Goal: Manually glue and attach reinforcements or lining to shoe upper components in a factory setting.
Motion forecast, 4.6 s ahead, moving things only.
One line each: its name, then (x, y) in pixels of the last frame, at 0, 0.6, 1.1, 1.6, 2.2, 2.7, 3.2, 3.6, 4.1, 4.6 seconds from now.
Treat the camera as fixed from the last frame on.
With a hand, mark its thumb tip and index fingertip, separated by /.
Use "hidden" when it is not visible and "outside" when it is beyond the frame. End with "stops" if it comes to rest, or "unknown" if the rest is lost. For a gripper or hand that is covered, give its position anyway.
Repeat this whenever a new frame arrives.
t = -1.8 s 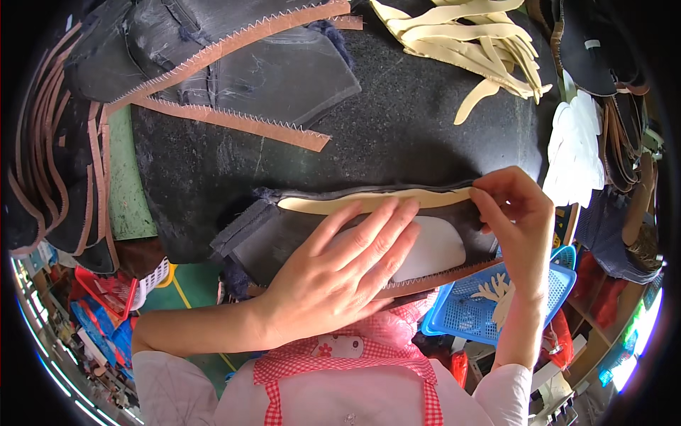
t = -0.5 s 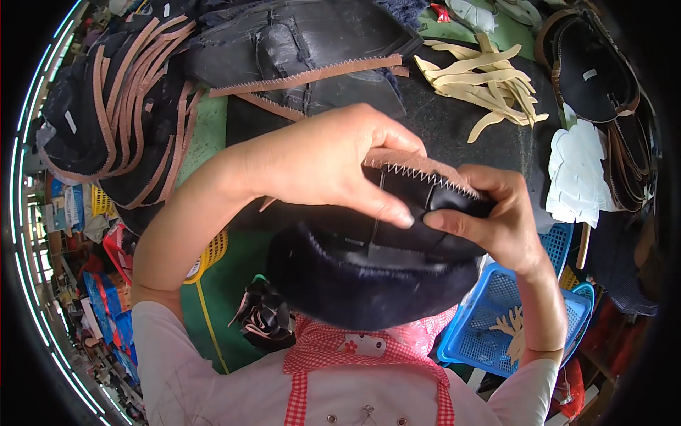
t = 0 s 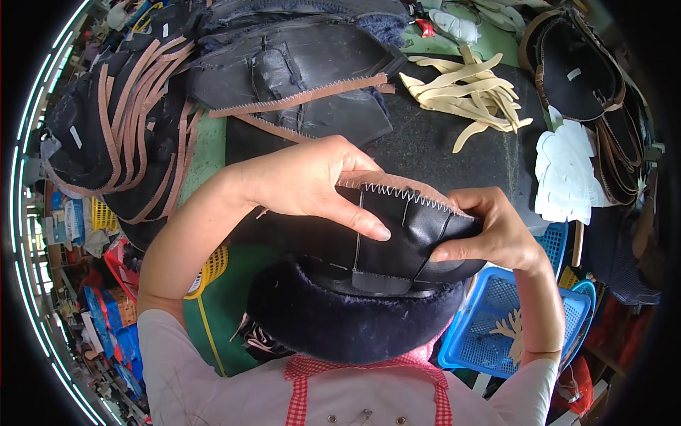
black fur-lined shoe upper with brown trim: (378, 256) (378, 242) (377, 264) (368, 285) (384, 179) (373, 206) (367, 249) (347, 233) (385, 244) (382, 242)
curved yellow foam strip: hidden hidden hidden hidden (400, 175) (393, 201) hidden hidden hidden hidden
left hand: (374, 241)/(394, 208) (388, 234)/(373, 193) (404, 236)/(379, 221) (423, 191)/(418, 198) (364, 237)/(378, 223) (392, 279)/(409, 226) (306, 261)/(301, 224) (311, 187)/(330, 186) (387, 286)/(393, 208) (418, 278)/(446, 225)
right hand: (432, 259)/(425, 226) (443, 256)/(431, 221) (410, 243)/(430, 223) (409, 229)/(404, 213) (439, 248)/(423, 225) (418, 149)/(417, 121) (419, 261)/(415, 249) (396, 252)/(366, 219) (488, 235)/(491, 193) (471, 229)/(459, 210)

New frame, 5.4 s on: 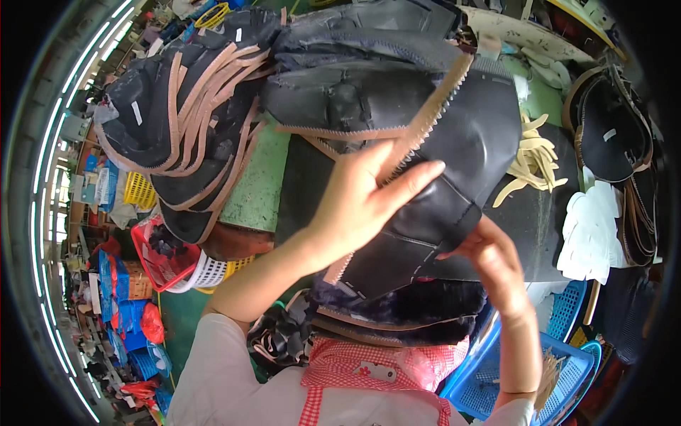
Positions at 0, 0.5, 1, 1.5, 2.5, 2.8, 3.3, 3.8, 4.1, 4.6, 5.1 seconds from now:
black fur-lined shoe upper with brown trim: (431, 186) (446, 210) (470, 213) (461, 186) (431, 220) (430, 224) (430, 227) (434, 236) (434, 241) (435, 243) (418, 244)
left hand: (429, 169)/(422, 160) (447, 194)/(451, 195) (450, 213)/(436, 204) (441, 199)/(418, 182) (430, 229)/(418, 205) (422, 225)/(417, 204) (421, 231)/(415, 211) (419, 232)/(419, 216) (413, 235)/(415, 223) (415, 242)/(419, 229) (417, 266)/(419, 218)
right hand: (477, 245)/(449, 212) (475, 240)/(466, 220) (467, 219)/(471, 191) (515, 201)/(512, 204) (447, 222)/(444, 227) (442, 224)/(446, 232) (446, 219)/(445, 225) (441, 233)/(436, 234) (434, 250)/(432, 248) (434, 240)/(423, 244) (437, 236)/(436, 213)

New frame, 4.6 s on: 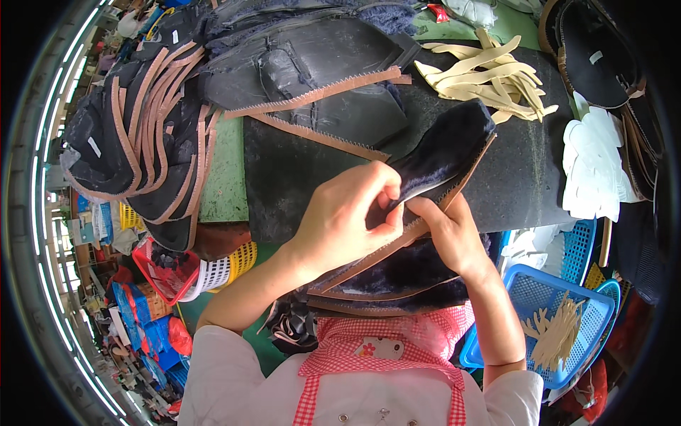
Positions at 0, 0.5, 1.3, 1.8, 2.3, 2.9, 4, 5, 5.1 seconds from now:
black fur-lined shoe upper with brown trim: (415, 202) (393, 207) (396, 271) (392, 289) (390, 309) (384, 281) (389, 268) (397, 273) (397, 273)
left hand: (391, 206)/(389, 191) (396, 233)/(386, 180) (400, 275)/(414, 236) (392, 269)/(381, 263) (369, 326)/(391, 288) (391, 272)/(381, 258) (349, 291)/(368, 300) (556, 220)/(568, 192) (555, 215)/(565, 191)
right hand: (414, 198)/(404, 205) (414, 195)/(406, 170) (450, 228)/(423, 230) (428, 291)/(441, 267) (450, 298)/(456, 283) (440, 296)/(436, 257) (455, 281)/(433, 268) (579, 150)/(581, 125) (579, 144)/(579, 126)

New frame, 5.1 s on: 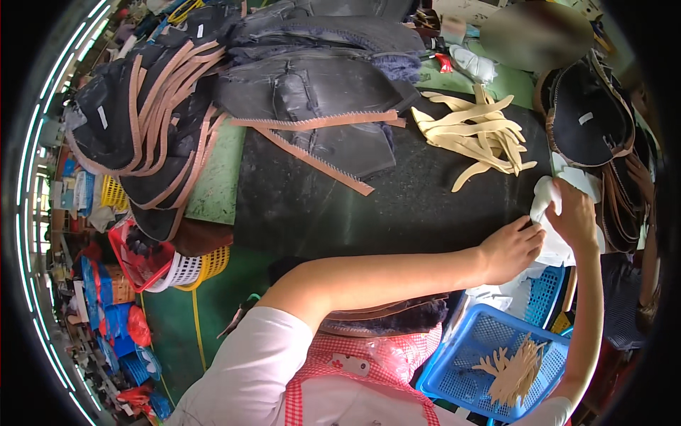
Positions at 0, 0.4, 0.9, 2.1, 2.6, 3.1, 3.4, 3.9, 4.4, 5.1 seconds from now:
black fur-lined shoe upper with brown trim: (309, 91) (309, 91) (331, 115) (315, 194) (310, 190) (311, 195) (309, 203) (287, 211) (314, 215) (319, 286)
white heel reinforcement piece: (546, 197) (641, 215) (519, 231) (452, 189) (454, 250) (364, 245) (358, 252) (390, 207) (334, 197) (320, 296)
left hand: (523, 260)/(535, 238) (519, 272)/(538, 247) (267, 90)/(267, 87) (288, 212)/(289, 187) (259, 211)/(258, 208) (277, 213)/(268, 185) (278, 222)/(277, 196) (230, 224)/(241, 201) (253, 225)/(272, 207) (242, 305)/(262, 288)
right hand: (555, 197)/(558, 181) (656, 224)/(653, 214) (535, 186)/(512, 183) (414, 188)/(414, 150) (452, 233)/(458, 213) (341, 240)/(332, 204) (336, 246)/(331, 214) (368, 206)/(383, 142) (305, 224)/(329, 150) (311, 251)/(326, 219)

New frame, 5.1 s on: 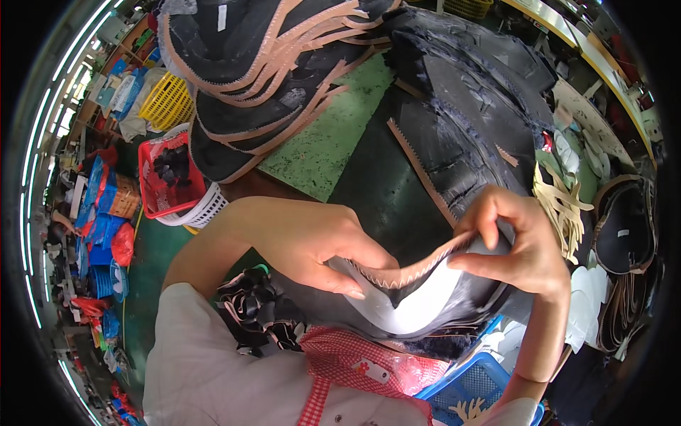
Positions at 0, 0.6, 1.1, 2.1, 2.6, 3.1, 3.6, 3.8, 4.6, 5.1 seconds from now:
black fur-lined shoe upper with brown trim: (404, 293) (424, 282) (465, 203) (520, 201) (471, 195) (444, 288) (446, 301) (446, 301) (446, 301) (431, 302)
white heel reinforcement piece: (410, 304) (432, 276) hidden hidden (461, 213) (457, 300) (450, 304) stops
curved yellow foam strip: hidden hidden hidden hidden hidden hidden (545, 210) (548, 208) (584, 305) (458, 264)
left hand: (360, 297)/(383, 283) (414, 268)/(406, 247) (460, 211)/(466, 195) (502, 260)/(517, 246) (439, 253)/(435, 242) (452, 278)/(486, 251) (514, 255)/(539, 227) (514, 255)/(540, 229) (477, 242)/(497, 243) (406, 295)/(432, 289)
right hand: (455, 264)/(486, 244) (455, 282)/(469, 274) (488, 302)/(506, 294) (485, 308)/(501, 310) (487, 228)/(516, 193) (552, 212)/(548, 204) (542, 206)/(548, 201) (549, 206)/(550, 203) (611, 294)/(600, 282) (460, 265)/(465, 264)

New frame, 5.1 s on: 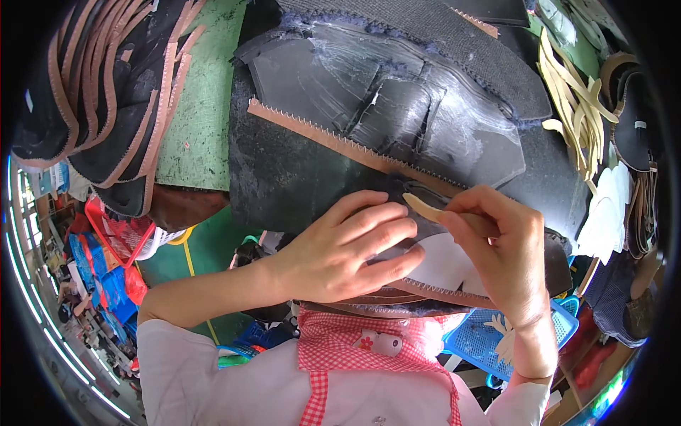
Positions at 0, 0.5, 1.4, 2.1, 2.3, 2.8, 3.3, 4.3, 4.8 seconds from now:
black fur-lined shoe upper with brown trim: (426, 250) (423, 250) (429, 246) (449, 292) (434, 310) (441, 269) (434, 282) (418, 207) (400, 224)
white heel reinforcement piece: (447, 264) (447, 264) (483, 263) hidden hidden hidden hidden (455, 256) (460, 271)
curved yellow foam strip: (447, 216) (452, 212) (472, 213) hidden hidden hidden hidden (457, 214) (400, 213)
left hand: (386, 266)/(419, 255) (387, 266)/(429, 252) (452, 269)/(485, 241) (469, 309)/(462, 270) (472, 334)/(466, 298) (498, 286)/(499, 250) (496, 321)/(503, 268) (421, 271)/(427, 260) (408, 299)/(418, 278)
right hand: (450, 218)/(458, 213) (463, 225)/(473, 212) (539, 234)/(542, 228) (534, 300)/(531, 263) (532, 307)/(526, 270) (520, 287)/(549, 263) (541, 319)/(542, 254) (511, 175)/(529, 148) (505, 267)/(525, 260)

